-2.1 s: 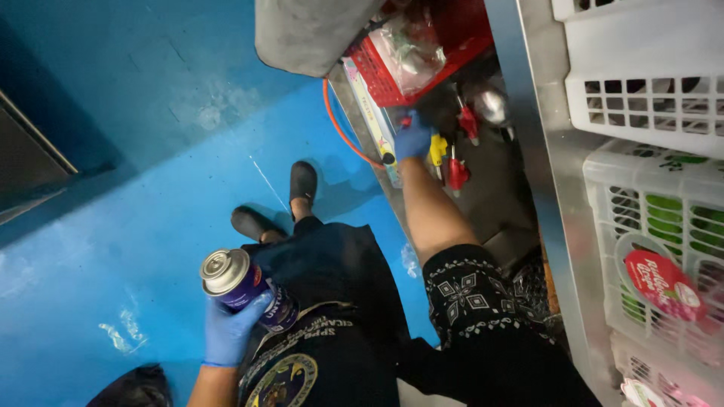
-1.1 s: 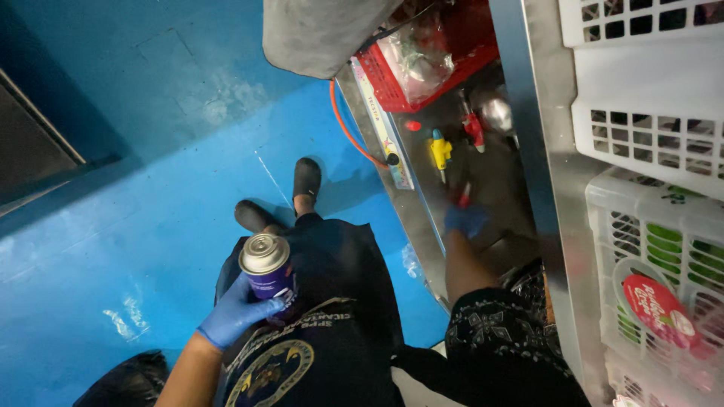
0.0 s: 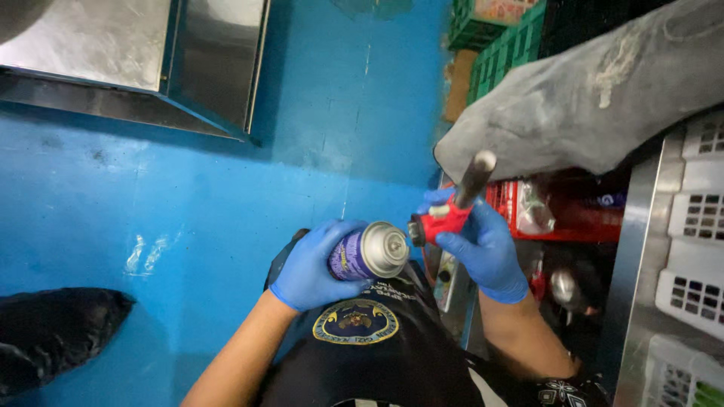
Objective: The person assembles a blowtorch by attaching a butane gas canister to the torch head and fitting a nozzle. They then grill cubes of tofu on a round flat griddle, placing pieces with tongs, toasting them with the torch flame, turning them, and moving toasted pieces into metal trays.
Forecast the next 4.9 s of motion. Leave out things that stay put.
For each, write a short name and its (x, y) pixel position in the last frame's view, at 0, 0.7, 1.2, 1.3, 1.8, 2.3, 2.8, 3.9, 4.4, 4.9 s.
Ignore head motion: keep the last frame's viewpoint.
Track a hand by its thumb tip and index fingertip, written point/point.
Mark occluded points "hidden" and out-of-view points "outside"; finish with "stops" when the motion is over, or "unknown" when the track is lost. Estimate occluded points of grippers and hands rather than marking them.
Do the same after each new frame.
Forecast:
purple butane gas canister: (360, 253) (273, 256) (328, 274) (340, 276) (379, 264) (352, 254) (339, 275) (353, 248) (352, 253) (344, 264)
red torch head: (449, 215) (344, 211) (355, 218) (362, 218) (386, 208) (404, 181) (386, 184) (386, 172) (383, 173) (375, 178)
left hand: (368, 284)/(362, 225) (268, 302)/(302, 220) (327, 324)/(362, 239) (339, 318)/(367, 239) (373, 318)/(410, 240) (360, 306)/(372, 224) (329, 322)/(373, 243) (353, 284)/(378, 228) (357, 289)/(375, 233) (367, 300)/(364, 229)
right hand: (441, 236)/(441, 198) (347, 251)/(358, 211) (389, 262)/(408, 232) (400, 263)/(417, 235) (431, 230)/(424, 192) (453, 206)/(431, 160) (441, 209)/(410, 155) (433, 185)/(412, 146) (415, 208)/(389, 164) (391, 224)/(368, 182)

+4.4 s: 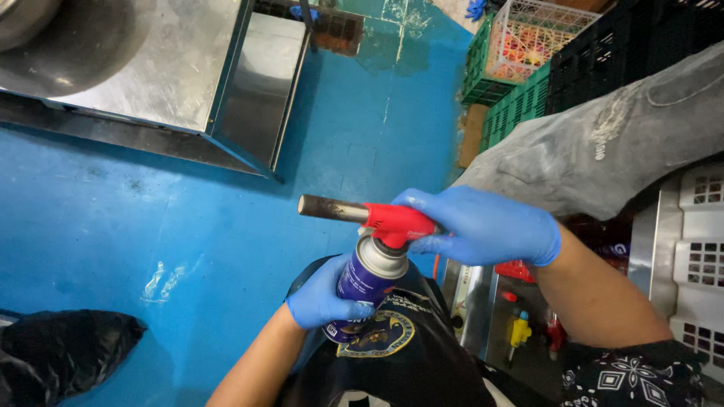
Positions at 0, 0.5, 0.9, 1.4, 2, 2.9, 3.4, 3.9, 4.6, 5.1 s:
purple butane gas canister: (364, 284) (358, 291) (365, 293) (361, 240) (355, 251) (356, 247) (366, 257) (368, 257) (369, 256) (366, 251)
red torch head: (391, 220) (375, 230) (392, 241) (380, 196) (368, 207) (363, 206) (377, 222) (384, 221) stops
left hand: (367, 311)/(382, 269) (374, 320)/(374, 265) (386, 322)/(381, 266) (377, 267)/(360, 218) (369, 278)/(368, 240) (375, 265)/(360, 229) (380, 276)/(370, 238) (380, 274)/(369, 238) (381, 277)/(375, 243) (377, 268)/(366, 235)
right hand: (410, 250)/(393, 219) (393, 261)/(378, 231) (395, 270)/(391, 246) (379, 217)/(377, 194) (372, 225)/(369, 205) (397, 218)/(391, 238) (378, 230)/(378, 215) (385, 228)/(387, 221) (386, 230)/(390, 221) (395, 223)/(388, 221)

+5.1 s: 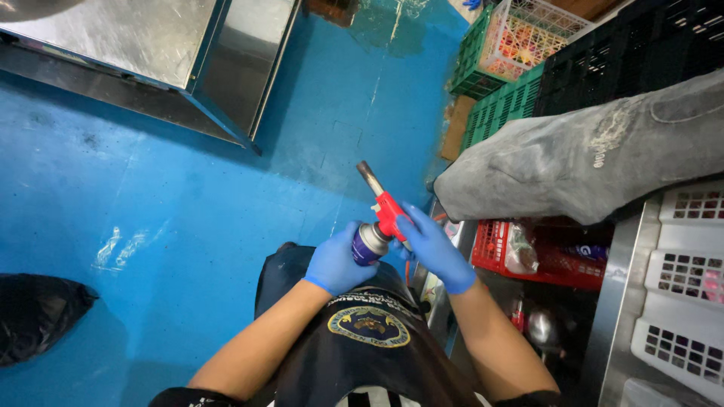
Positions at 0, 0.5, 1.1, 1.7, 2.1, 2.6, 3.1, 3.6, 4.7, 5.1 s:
purple butane gas canister: (366, 245) (366, 240) (370, 247) (371, 247) (380, 260) (400, 273) (403, 280) (426, 276) (409, 275) (314, 310)
red torch head: (388, 210) (388, 206) (397, 215) (397, 215) (413, 235) (479, 260) (515, 383) (528, 352) hidden hidden
yellow torch head with a blue knob: (490, 321) (490, 321) (490, 321) (490, 321) (490, 321) (490, 321) (490, 321) (505, 311) (460, 238) (381, 245)
left hand: (378, 264)/(367, 228) (379, 256)/(367, 218) (385, 270)/(381, 224) (385, 269)/(379, 224) (386, 286)/(391, 242) (401, 296)/(408, 258) (404, 301)/(412, 271) (430, 298)/(431, 267) (426, 303)/(420, 257) (332, 349)/(333, 287)
right hand: (401, 218)/(391, 214) (407, 232)/(403, 240) (382, 246)/(384, 203) (386, 238)/(395, 206) (416, 256)/(418, 225) (468, 272)/(471, 257) (510, 365)/(506, 372) (511, 296)/(537, 299) (481, 247)/(475, 222) (370, 306)/(365, 301)

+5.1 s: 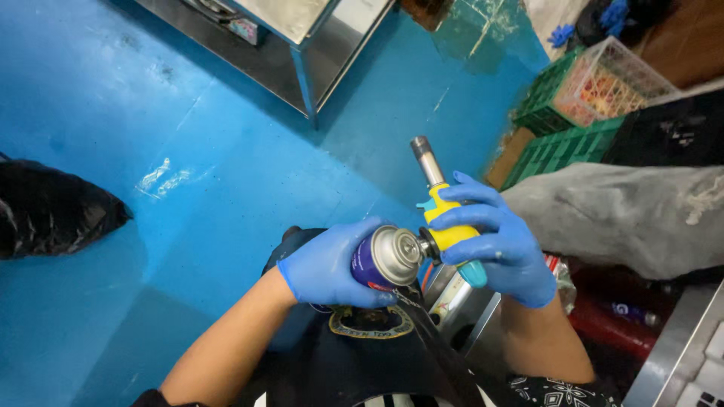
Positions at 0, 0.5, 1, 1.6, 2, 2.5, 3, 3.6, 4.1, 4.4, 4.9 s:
purple butane gas canister: (379, 260) (185, 262) (46, 288) (43, 285) (50, 273) (49, 271) (92, 276) (98, 278) (46, 239) outside outside
yellow torch head with a blue knob: (449, 222) (332, 214) (237, 225) (205, 225) (208, 209) (205, 201) (223, 207) (224, 205) (186, 187) (149, 168) (135, 202)
left hand: (392, 305)/(403, 243) (175, 318)/(224, 247) (16, 348)/(103, 269) (26, 313)/(111, 261) (34, 291)/(116, 249) (34, 280)/(110, 238) (87, 289)/(147, 239) (95, 287)/(148, 244) (33, 277)/(86, 214) outside/(66, 219) outside/(0, 254)
right hand: (447, 271)/(447, 262) (234, 272)/(197, 270) (81, 304)/(11, 294) (76, 268)/outside (94, 224)/outside (93, 217)/outside (103, 231)/(22, 202) (108, 223)/(32, 200) (17, 214)/outside outside outside

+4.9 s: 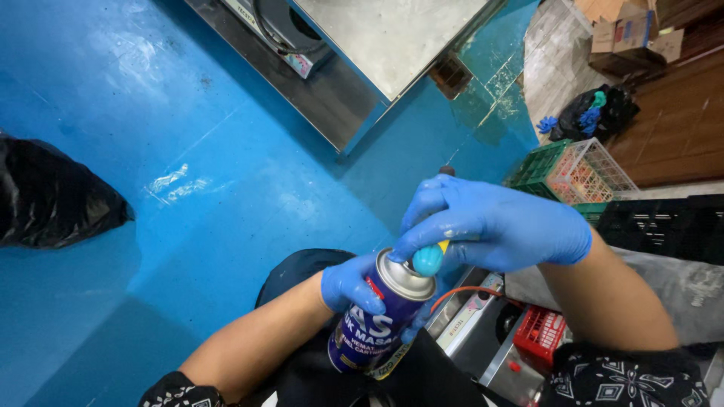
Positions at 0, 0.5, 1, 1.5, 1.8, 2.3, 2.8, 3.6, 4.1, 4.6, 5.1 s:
purple butane gas canister: (380, 313) (370, 313) (383, 310) (387, 302) (383, 293) (360, 267) (322, 351) (338, 368) (345, 297) (359, 308) (358, 303)
yellow torch head with a blue knob: (432, 249) (416, 245) (454, 246) (470, 219) (475, 224) (456, 253) (422, 250) (416, 288) (452, 254) (440, 253) (440, 245)
left hand: (377, 308)/(433, 285) (377, 312)/(423, 286) (371, 362)/(407, 302) (375, 365)/(406, 284) (373, 354)/(399, 266) (358, 314)/(376, 232) (375, 270)/(390, 275) (390, 274)/(408, 289) (345, 325)/(369, 272) (347, 345)/(388, 305) (350, 340)/(387, 293)
right hand: (433, 267)/(398, 251) (420, 268)/(392, 243) (458, 272)/(418, 225) (486, 244)/(454, 202) (488, 249)/(466, 209) (446, 288)/(458, 271) (413, 267)/(419, 226) (401, 305)/(406, 265) (450, 281)/(464, 259) (429, 289)/(432, 284) (428, 281)/(428, 273)

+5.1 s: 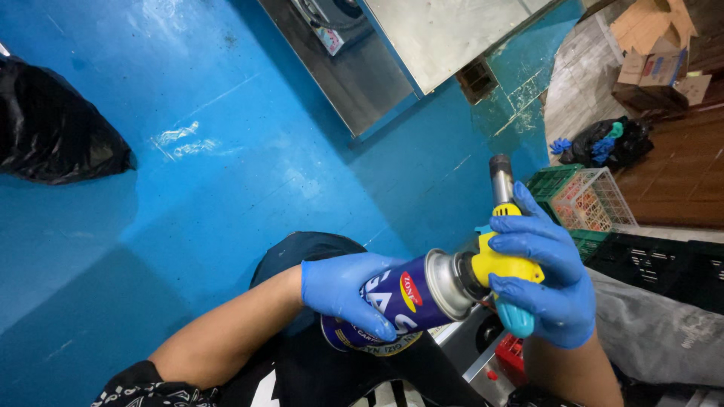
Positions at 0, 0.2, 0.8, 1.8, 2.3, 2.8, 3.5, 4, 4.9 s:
purple butane gas canister: (394, 301) (398, 303) (409, 309) (341, 154) (304, 8) outside outside outside outside
yellow torch head with a blue knob: (506, 259) (510, 264) (516, 278) (387, 93) outside outside outside outside outside
left hand: (386, 339)/(422, 295) (387, 345)/(424, 300) (398, 353)/(424, 312) (357, 179)/(329, 124) (332, 6)/outside outside outside outside outside
right hand: (482, 293)/(492, 286) (484, 304)/(497, 293) (496, 322)/(503, 299) (370, 137)/(367, 95) outside outside outside outside outside

